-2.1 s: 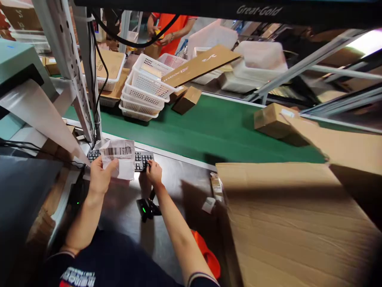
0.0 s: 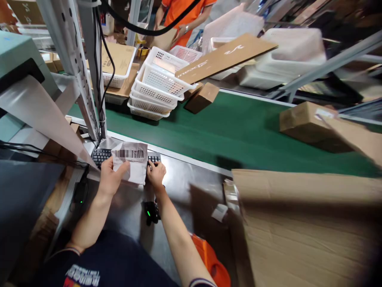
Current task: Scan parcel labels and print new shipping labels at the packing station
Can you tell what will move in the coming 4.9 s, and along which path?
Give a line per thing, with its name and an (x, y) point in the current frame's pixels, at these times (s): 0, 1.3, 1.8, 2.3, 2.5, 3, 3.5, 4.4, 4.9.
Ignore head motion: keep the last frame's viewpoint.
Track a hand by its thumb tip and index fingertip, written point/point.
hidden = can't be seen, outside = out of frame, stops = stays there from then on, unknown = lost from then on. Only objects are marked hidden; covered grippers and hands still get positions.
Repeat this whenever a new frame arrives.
white barcode label: (130, 162) (128, 161) (128, 162) (125, 161) (129, 162) (128, 162) (119, 159) (98, 184) (71, 222)
left hand: (127, 161)/(125, 159) (127, 161)/(125, 159) (126, 160)/(124, 160) (123, 160)/(121, 158) (127, 162)/(125, 160) (126, 162)/(124, 160) (118, 159)/(115, 156) (94, 182)/(94, 175) (68, 224)/(68, 213)
right hand: (149, 165)/(148, 160) (148, 166)/(151, 161) (152, 165)/(158, 159) (153, 169)/(154, 165) (152, 170)/(154, 166) (152, 167)/(155, 164) (148, 165)/(150, 161) (103, 221)/(100, 204) (128, 165)/(129, 161)

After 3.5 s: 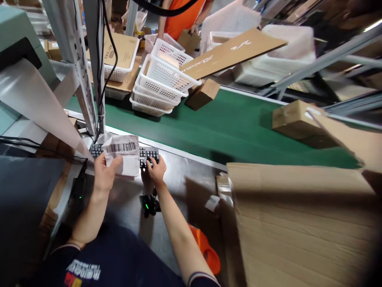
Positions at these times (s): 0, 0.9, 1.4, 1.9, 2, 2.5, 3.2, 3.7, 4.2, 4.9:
white barcode label: (122, 155) (100, 181) (72, 219) (95, 212) (103, 218) (142, 254) (169, 263) (162, 253) (167, 249) (163, 217)
black barcode scanner: (150, 205) (150, 205) (150, 205) (150, 205) (150, 205) (150, 205) (150, 205) (150, 205) (150, 205) (158, 184)
left hand: (121, 154)/(118, 152) (96, 179)/(95, 171) (69, 221)/(69, 210) (91, 219)/(93, 210) (101, 228)/(102, 215) (138, 254)/(125, 254) (166, 273)/(152, 239) (156, 254)/(159, 248) (143, 220)/(149, 210) (153, 196)/(150, 183)
right hand: (148, 161)/(150, 157) (103, 216)/(100, 200) (128, 161)/(129, 157) (110, 208)/(111, 189) (110, 225)/(113, 202) (157, 258)/(156, 229) (179, 276)/(177, 263) (173, 261)/(169, 248) (171, 252)/(168, 240) (167, 217)/(166, 213)

